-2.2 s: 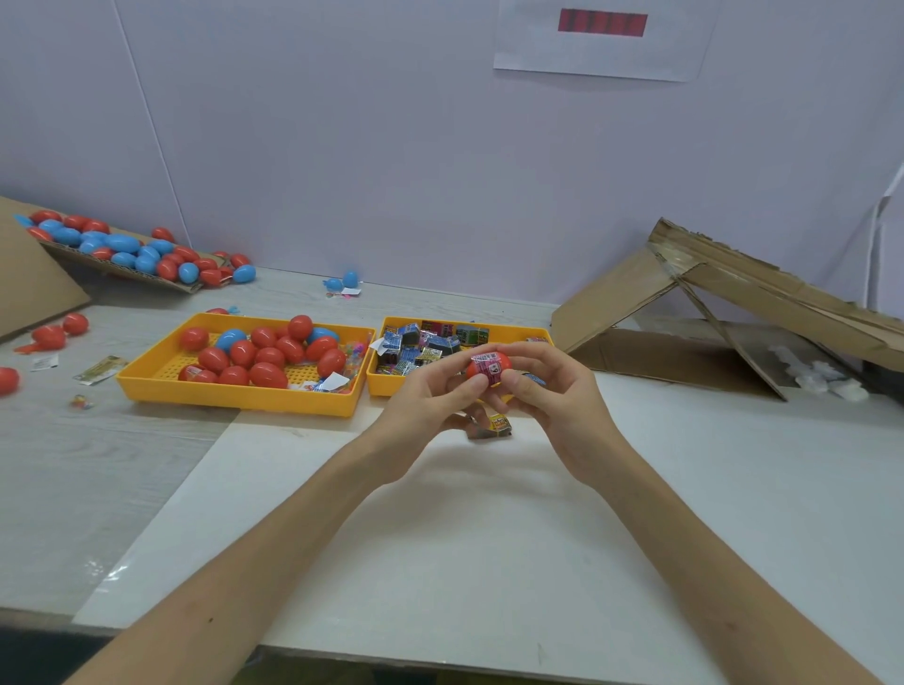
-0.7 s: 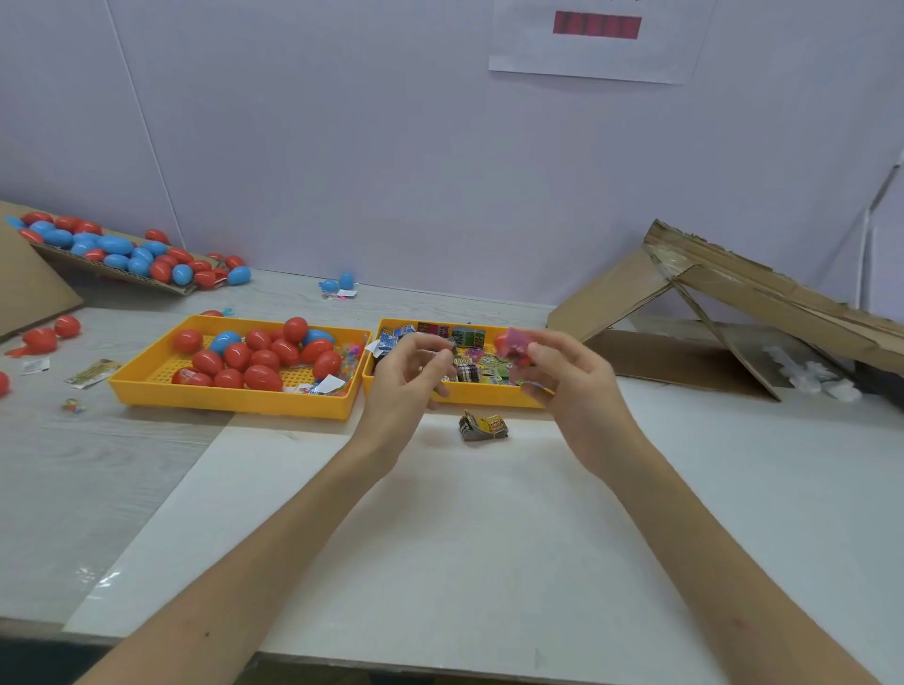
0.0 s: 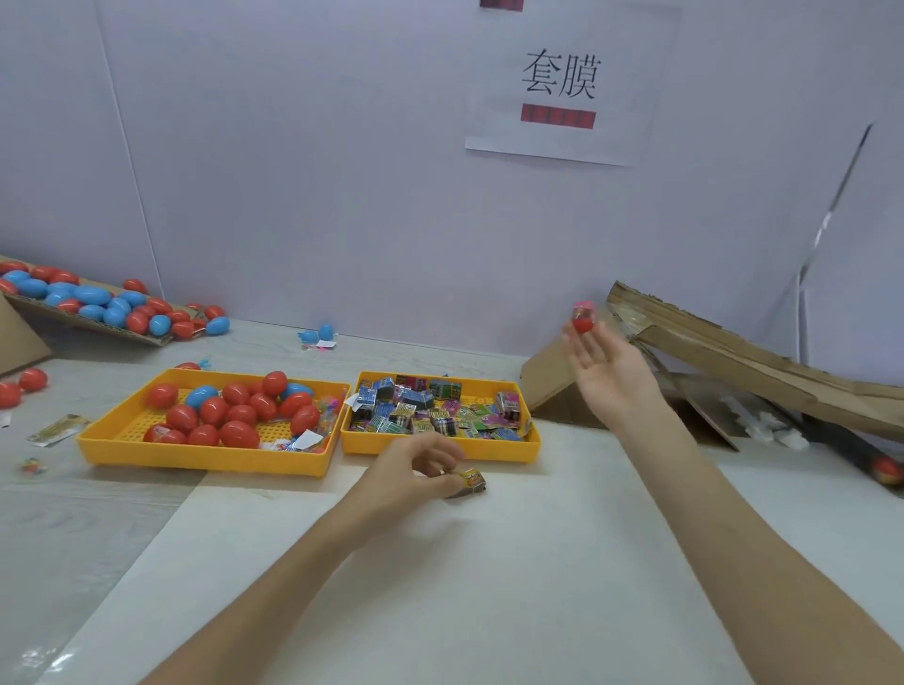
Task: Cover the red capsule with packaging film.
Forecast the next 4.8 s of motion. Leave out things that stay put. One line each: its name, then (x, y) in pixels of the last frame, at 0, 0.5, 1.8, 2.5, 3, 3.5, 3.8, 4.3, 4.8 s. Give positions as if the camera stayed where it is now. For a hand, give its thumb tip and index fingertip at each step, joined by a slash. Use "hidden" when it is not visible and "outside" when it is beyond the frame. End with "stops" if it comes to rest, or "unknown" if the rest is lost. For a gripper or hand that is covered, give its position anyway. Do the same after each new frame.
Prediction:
red capsule with pink film sleeve: (583, 318) (794, 369) hidden hidden hidden hidden hidden hidden hidden
yellow printed film sleeve: (469, 477) (468, 477) (466, 485) (472, 484) (468, 483) (475, 481) (482, 478) (509, 468) (498, 454)
left hand: (461, 478)/(464, 455) (452, 486)/(461, 463) (463, 496)/(472, 462) (457, 494)/(480, 467) (458, 494)/(481, 468) (454, 493)/(480, 465) (454, 494)/(480, 464) (451, 492)/(480, 464) (440, 467)/(462, 451)
right hand: (589, 327)/(575, 321) (512, 444)/(493, 443) (471, 479)/(486, 484) (485, 479)/(484, 469) (475, 476)/(487, 479) (486, 473)/(491, 484) (495, 469)/(500, 477) (522, 459)/(526, 464) (515, 443)/(525, 445)

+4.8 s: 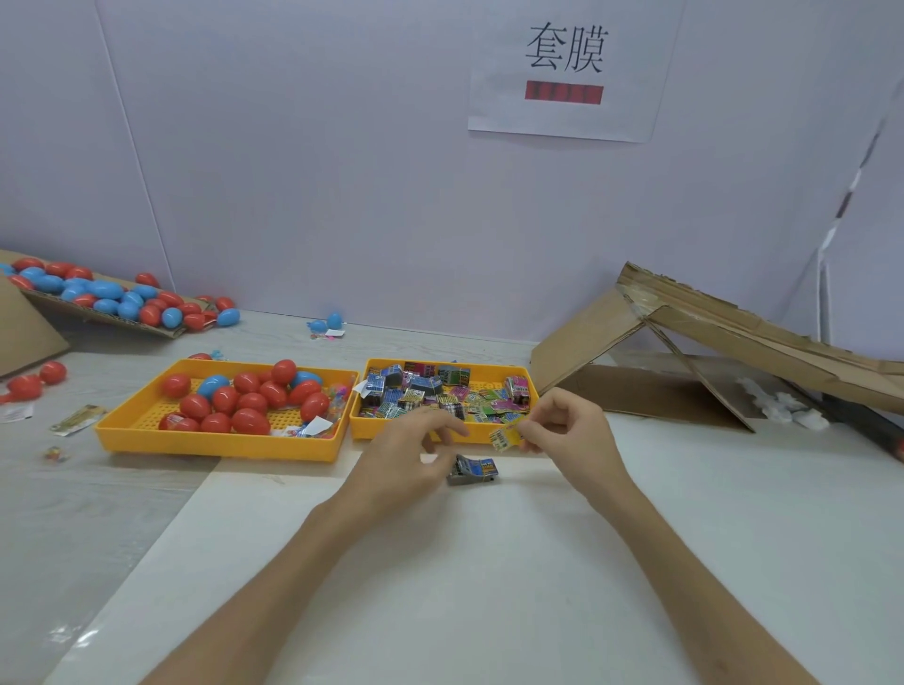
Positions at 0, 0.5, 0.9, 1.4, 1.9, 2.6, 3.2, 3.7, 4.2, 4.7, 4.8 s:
yellow printed film sleeve: (506, 438) (505, 438) (506, 424) (493, 445) (483, 455) (473, 460) (488, 459) (483, 462) (487, 435) (488, 422) (489, 419)
red plastic capsule: (315, 407) (317, 401) (319, 397) (445, 443) (441, 446) (436, 446) (450, 471) (448, 472) (441, 429) (452, 422) (455, 418)
left hand: (448, 452)/(469, 436) (325, 402)/(328, 383) (317, 397)/(322, 366) (456, 454)/(477, 442) (478, 450)/(483, 443) (465, 448)/(469, 452) (475, 456)/(478, 457) (473, 459)/(474, 459) (448, 408)/(459, 409) (451, 406)/(456, 402) (450, 408)/(459, 400)
right hand: (523, 427)/(533, 430) (521, 429)/(520, 419) (513, 433)/(511, 414) (497, 441)/(497, 422) (484, 454)/(485, 435) (478, 468)/(488, 461) (507, 452)/(513, 449) (483, 449)/(483, 456) (492, 433)/(498, 436) (496, 430)/(496, 427) (501, 426)/(497, 424)

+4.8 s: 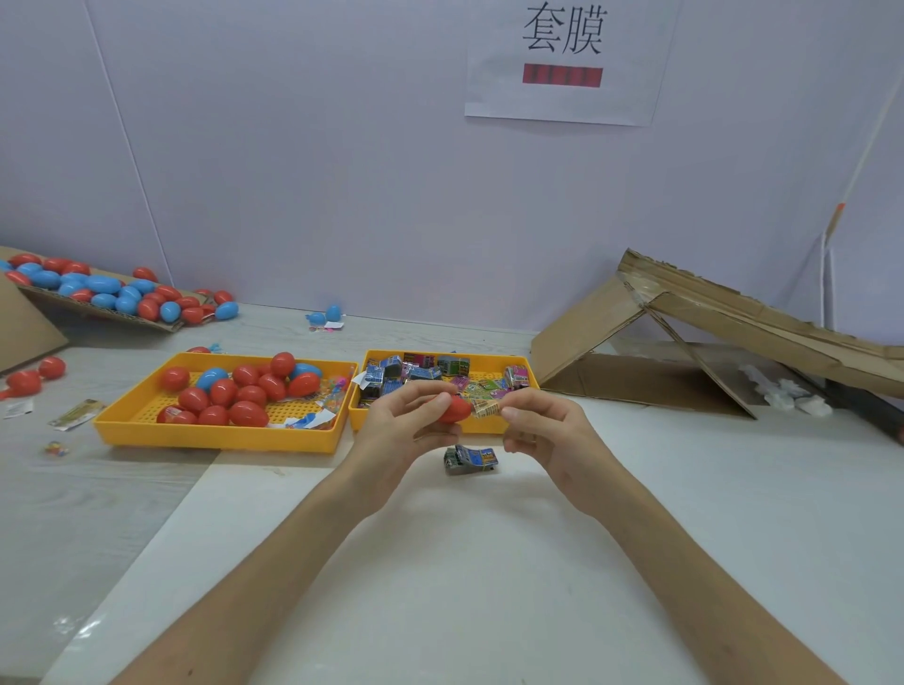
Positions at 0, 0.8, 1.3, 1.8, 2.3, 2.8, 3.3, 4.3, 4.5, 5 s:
yellow printed film sleeve: (487, 408) (485, 414) (482, 419) (484, 422) (480, 424) (476, 428) (477, 426) (477, 424) (481, 429) (479, 433)
red plastic capsule: (453, 408) (466, 418) (464, 424) (463, 426) (462, 429) (464, 431) (466, 429) (470, 429) (474, 429) (476, 433)
left hand: (449, 398)/(457, 390) (463, 410)/(476, 398) (472, 424)/(474, 404) (475, 426)/(477, 409) (476, 430)/(478, 412) (472, 426)/(467, 421) (475, 430)/(470, 419) (467, 429)/(464, 417) (467, 434)/(465, 418) (464, 436)/(462, 417)
right hand: (500, 416)/(496, 413) (494, 414)/(487, 410) (490, 422)/(491, 416) (491, 421)/(488, 419) (486, 424)/(484, 422) (476, 432)/(477, 427) (482, 426)/(481, 426) (471, 443)/(484, 402) (468, 447)/(473, 415) (466, 448)/(474, 424)

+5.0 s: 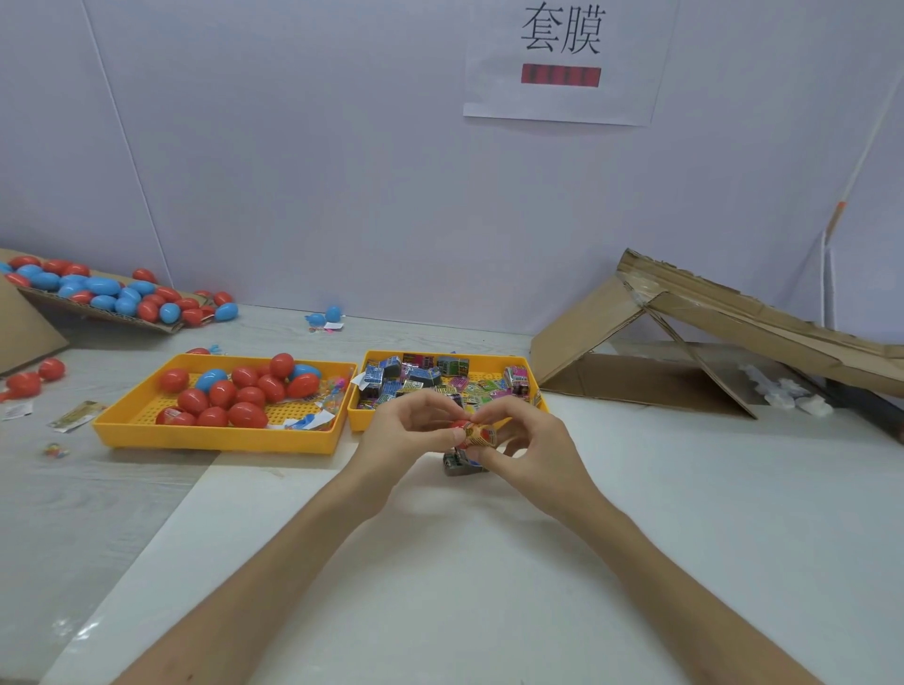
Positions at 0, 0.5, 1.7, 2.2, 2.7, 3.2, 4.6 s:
left hand: (463, 437)/(461, 418) (462, 432)/(461, 419) (477, 439)/(471, 415) (472, 432)/(469, 409) (471, 424)/(471, 409) (468, 422)/(469, 397) (469, 425)/(481, 405)
right hand: (465, 449)/(473, 424) (464, 447)/(471, 418) (463, 454)/(466, 426) (458, 450)/(462, 420) (468, 446)/(463, 412) (482, 416)/(473, 404) (483, 422)/(480, 417)

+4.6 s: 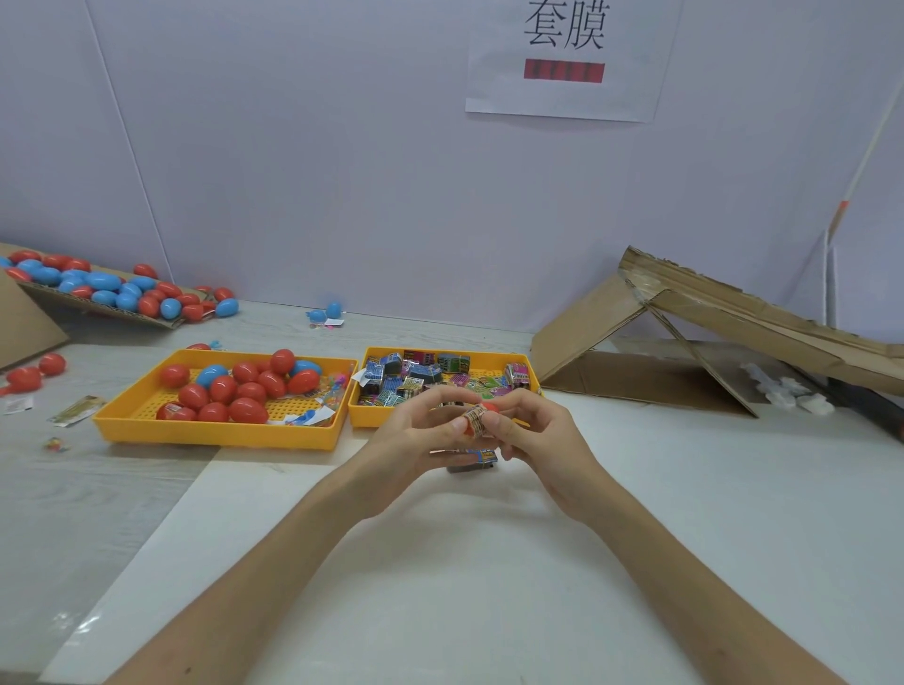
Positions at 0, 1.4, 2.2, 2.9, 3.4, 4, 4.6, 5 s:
left hand: (470, 421)/(482, 401) (469, 418)/(480, 397) (484, 433)/(484, 403) (488, 447)/(485, 406) (487, 448)/(486, 407) (486, 446)/(487, 409) (486, 443)/(483, 402) (485, 437)/(478, 409)
right hand: (484, 418)/(481, 414) (486, 408)/(476, 414) (487, 411)/(477, 420) (482, 416)/(475, 420) (480, 416)/(477, 421) (481, 421)/(484, 432) (484, 412)/(474, 411) (482, 415)/(473, 407)

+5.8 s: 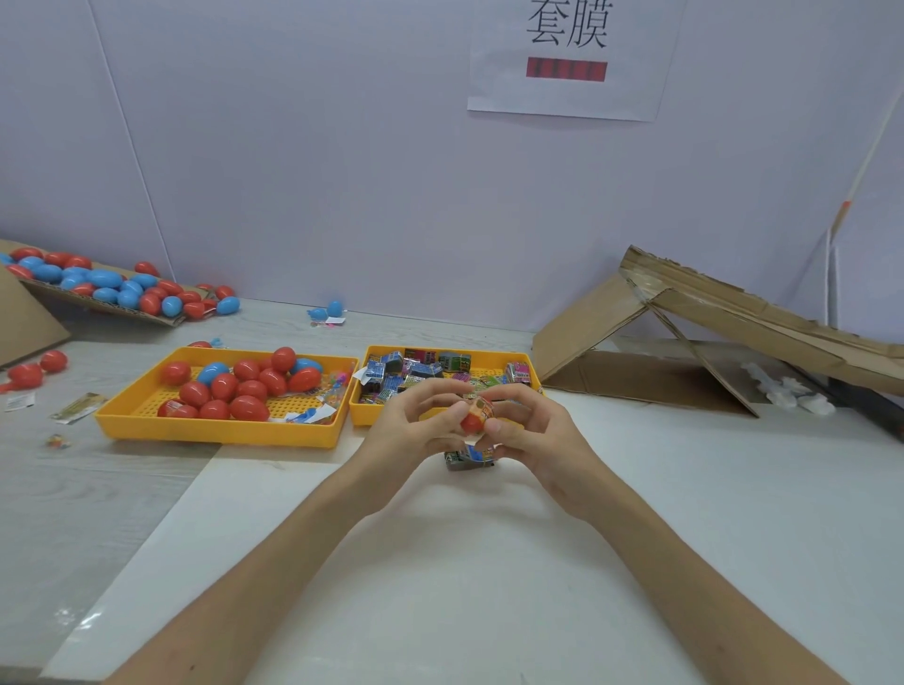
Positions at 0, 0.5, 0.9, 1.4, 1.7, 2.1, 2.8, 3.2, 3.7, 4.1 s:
left hand: (466, 404)/(474, 391) (469, 418)/(479, 402) (467, 418)/(480, 403) (462, 409)/(473, 406) (465, 404)/(474, 403) (470, 411)/(471, 407) (468, 412)/(473, 406) (470, 409)/(470, 409) (478, 410)/(474, 399) (480, 422)/(480, 407)
right hand: (479, 422)/(477, 397) (485, 412)/(485, 398) (489, 417)/(484, 405) (485, 417)/(483, 401) (486, 414)/(486, 408) (490, 408)/(489, 411) (491, 409)/(489, 414) (492, 404)/(486, 413) (488, 409)/(479, 415) (484, 411)/(476, 413)

